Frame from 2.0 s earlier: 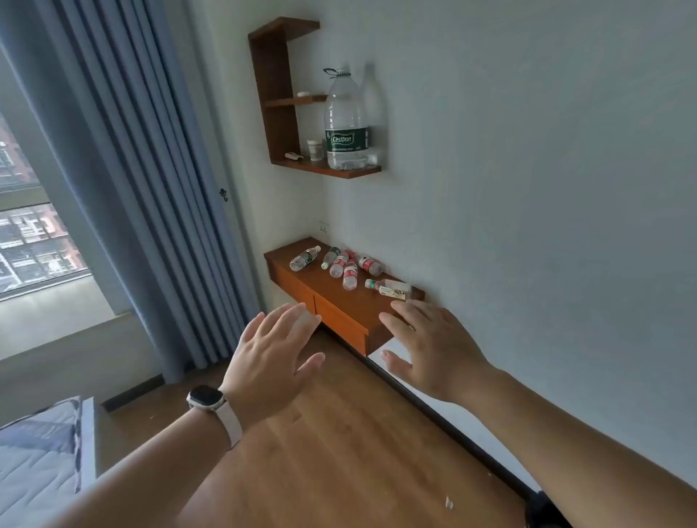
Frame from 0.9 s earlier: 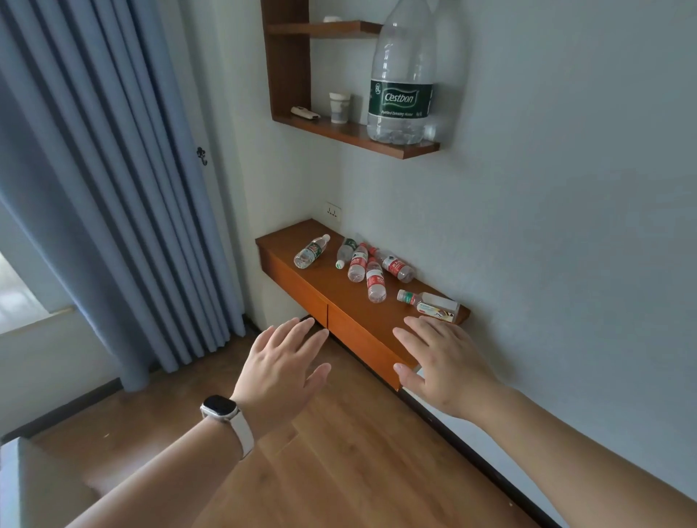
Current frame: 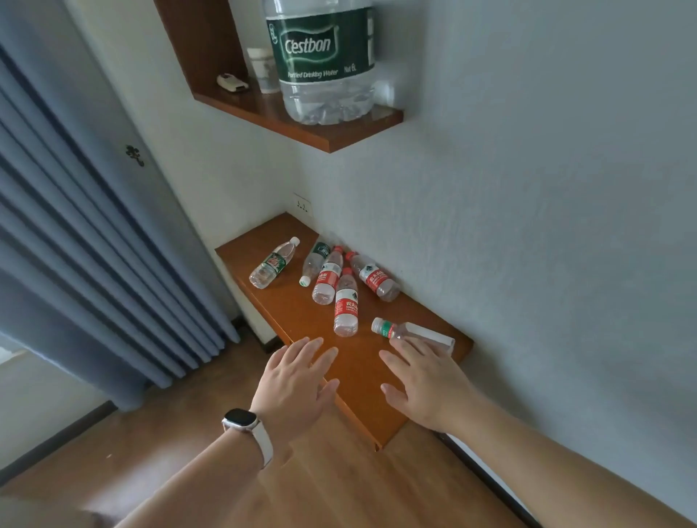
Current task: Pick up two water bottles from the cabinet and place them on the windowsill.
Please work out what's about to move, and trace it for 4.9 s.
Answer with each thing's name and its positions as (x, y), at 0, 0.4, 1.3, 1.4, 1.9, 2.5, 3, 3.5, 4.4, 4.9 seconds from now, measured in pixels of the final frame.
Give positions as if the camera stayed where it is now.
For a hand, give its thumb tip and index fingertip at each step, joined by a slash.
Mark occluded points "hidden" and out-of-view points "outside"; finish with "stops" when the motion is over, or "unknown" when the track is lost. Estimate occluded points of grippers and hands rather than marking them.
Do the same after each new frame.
clear water bottle with red cap and red label: (346, 304) (346, 304) (349, 297) (350, 296) (355, 305) (334, 296) (264, 308) (145, 348) outside outside
square tea bottle with white cap and illustrated label: (416, 336) (416, 336) (408, 337) (408, 338) (411, 340) (394, 318) (329, 307) (224, 326) outside outside
left hand: (340, 376)/(336, 344) (359, 338)/(354, 318) (354, 302)/(340, 294) (356, 303)/(342, 296) (364, 309)/(349, 311) (349, 305)/(330, 299) (287, 318)/(263, 313) (165, 361)/(143, 354) outside outside
right hand: (379, 381)/(380, 348) (413, 361)/(413, 340) (406, 339)/(418, 320) (406, 342)/(418, 322) (406, 341)/(420, 329) (387, 313)/(394, 309) (324, 304)/(328, 301) (215, 325)/(220, 324) outside outside

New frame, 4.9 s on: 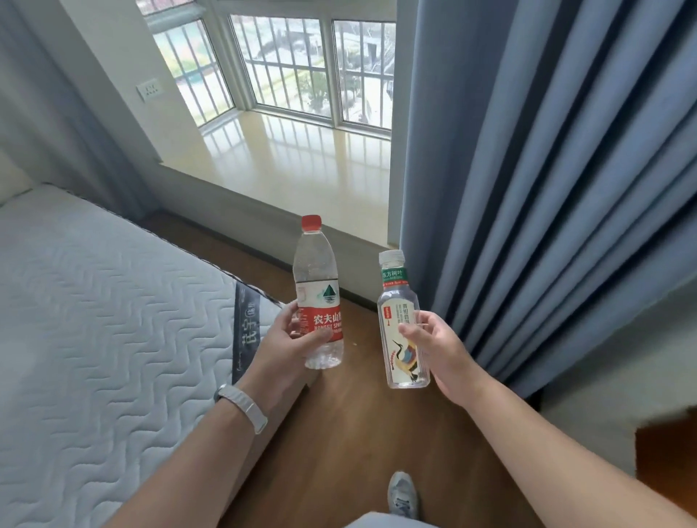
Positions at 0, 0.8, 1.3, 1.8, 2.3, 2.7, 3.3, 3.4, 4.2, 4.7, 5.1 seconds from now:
clear water bottle with red cap and red label: (318, 294) (300, 213) (262, 155) (263, 139) (270, 98) (296, 92) (317, 100) (321, 103) (381, 157) (388, 173) (388, 176)
square tea bottle with white cap and illustrated label: (402, 322) (372, 233) (333, 179) (326, 157) (316, 133) (337, 119) (350, 122) (353, 124) (403, 177) (409, 184) (409, 184)
left hand: (337, 333)/(316, 300) (314, 243)/(301, 232) (277, 180)/(269, 174) (276, 161)/(269, 159) (281, 116)/(273, 121) (302, 113)/(296, 110) (315, 118)/(318, 114) (318, 121)/(322, 117) (374, 172)/(378, 165) (382, 184)/(390, 175) (383, 186)/(391, 179)
right hand: (396, 327)/(400, 318) (367, 228)/(372, 232) (327, 174)/(333, 177) (319, 149)/(325, 159) (313, 127)/(317, 134) (333, 114)/(338, 119) (344, 119)/(351, 123) (345, 122)/(353, 125) (390, 180)/(404, 179) (396, 181)/(415, 187) (396, 182)/(413, 186)

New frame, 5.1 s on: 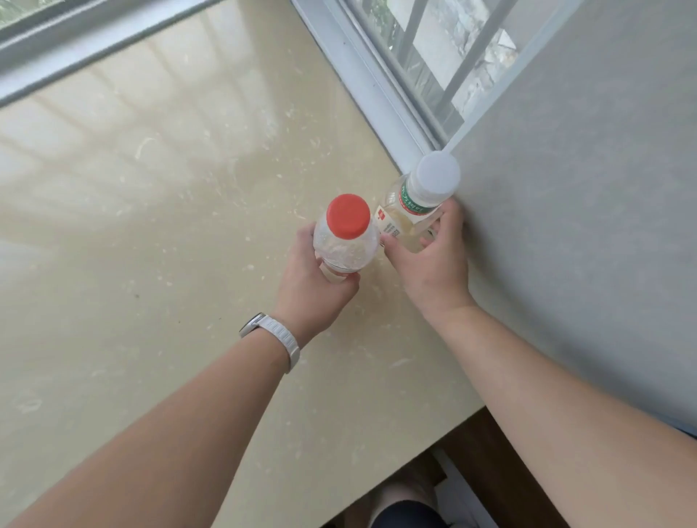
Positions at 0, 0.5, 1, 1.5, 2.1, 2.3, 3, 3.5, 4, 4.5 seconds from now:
square tea bottle with white cap and illustrated label: (414, 204) (409, 212) (402, 210) (402, 210) (402, 210) hidden hidden hidden hidden hidden
left hand: (354, 272)/(332, 228) (338, 306)/(294, 244) (315, 500)/(300, 380) unknown
right hand: (381, 233)/(425, 198) (391, 258)/(446, 215) (572, 470)/(564, 345) unknown

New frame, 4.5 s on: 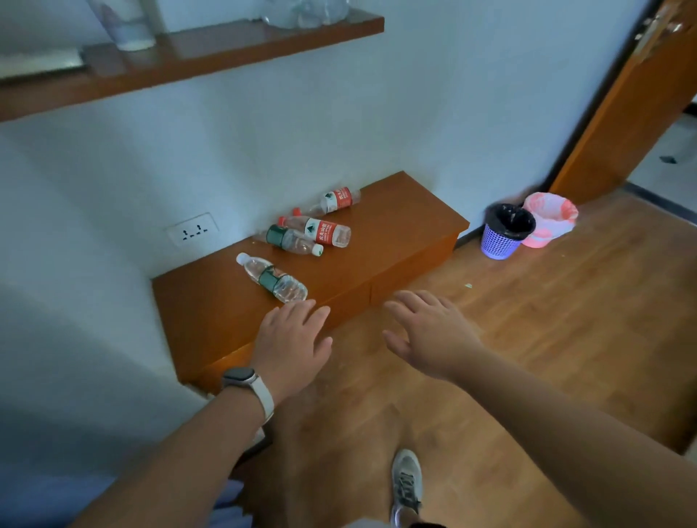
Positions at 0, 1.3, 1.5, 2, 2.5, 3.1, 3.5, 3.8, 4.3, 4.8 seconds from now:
clear water bottle with red cap and red label: (319, 230) (319, 230) (319, 230) (319, 230) (319, 230) (320, 229) (324, 220) (313, 206) (297, 231) (309, 461)
clear water bottle with red cap and red label: (331, 200) (331, 200) (331, 200) (331, 200) (326, 202) (335, 214) (337, 209) (326, 200) (319, 207) (287, 339)
left hand: (331, 334)/(325, 307) (361, 194)/(351, 184) (354, 193)/(343, 183) (338, 199)/(326, 198) (330, 205)/(311, 214) (330, 217)/(320, 233) (335, 210)/(324, 219) (328, 194)/(312, 202) (318, 216)/(294, 231) (340, 423)/(317, 460)
right hand: (382, 332)/(383, 303) (393, 186)/(389, 176) (386, 183)/(382, 174) (361, 179)/(351, 175) (341, 193)/(331, 184) (346, 208)/(343, 205) (348, 200)/(344, 199) (341, 191)/(334, 192) (340, 198)/(326, 199) (326, 333)/(309, 331)

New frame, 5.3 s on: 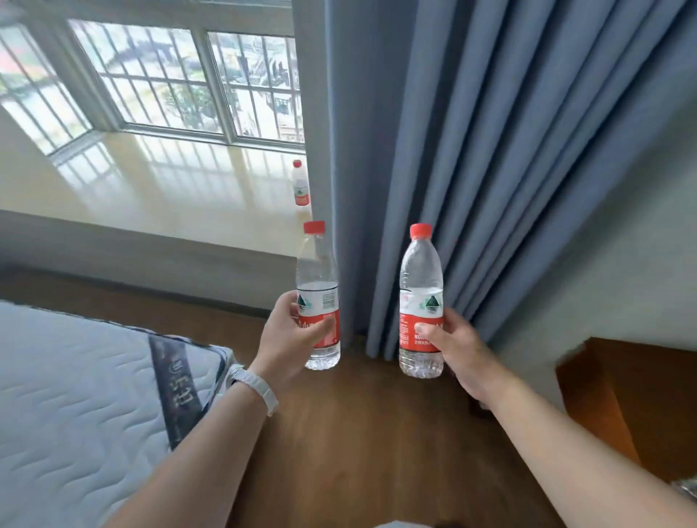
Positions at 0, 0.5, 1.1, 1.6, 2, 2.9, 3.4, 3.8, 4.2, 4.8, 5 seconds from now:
clear water bottle with red cap and red label: (318, 297) (269, 276) (256, 195) (251, 179) (197, 165) (177, 150) (179, 129) (194, 129) (214, 137) (247, 158) (250, 167)
clear water bottle with red cap and red label: (421, 303) (340, 270) (313, 190) (303, 175) (260, 166) (238, 149) (246, 144) (251, 143) (255, 151) (278, 168) (277, 175)
left hand: (334, 321)/(315, 299) (287, 293)/(264, 278) (274, 210)/(248, 198) (266, 190)/(245, 183) (211, 177)/(194, 170) (188, 158)/(175, 155) (192, 140)/(178, 135) (200, 142)/(195, 133) (218, 150)/(214, 140) (252, 164)/(246, 160) (255, 172)/(250, 168)
right hand: (415, 329)/(413, 312) (339, 291)/(343, 276) (318, 203)/(316, 190) (305, 190)/(307, 179) (254, 177)/(261, 171) (231, 156)/(240, 153) (240, 154)/(250, 149) (241, 154)/(250, 148) (244, 160)/(255, 158) (268, 171)/(280, 172) (268, 177)/(279, 182)

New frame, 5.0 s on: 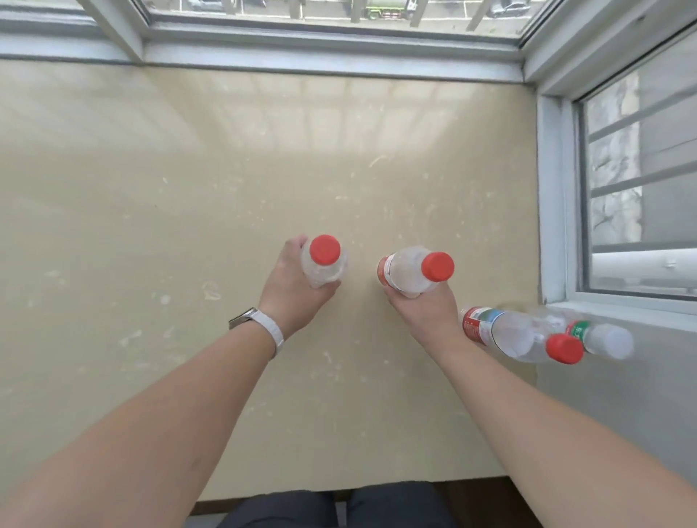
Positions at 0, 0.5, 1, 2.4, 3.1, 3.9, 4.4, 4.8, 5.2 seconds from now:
left hand: (343, 274)/(312, 247) (323, 305)/(291, 260) (320, 425)/(310, 370) outside outside outside outside outside outside
right hand: (384, 283)/(404, 268) (391, 306)/(420, 265) (446, 420)/(463, 364) outside outside outside outside outside outside

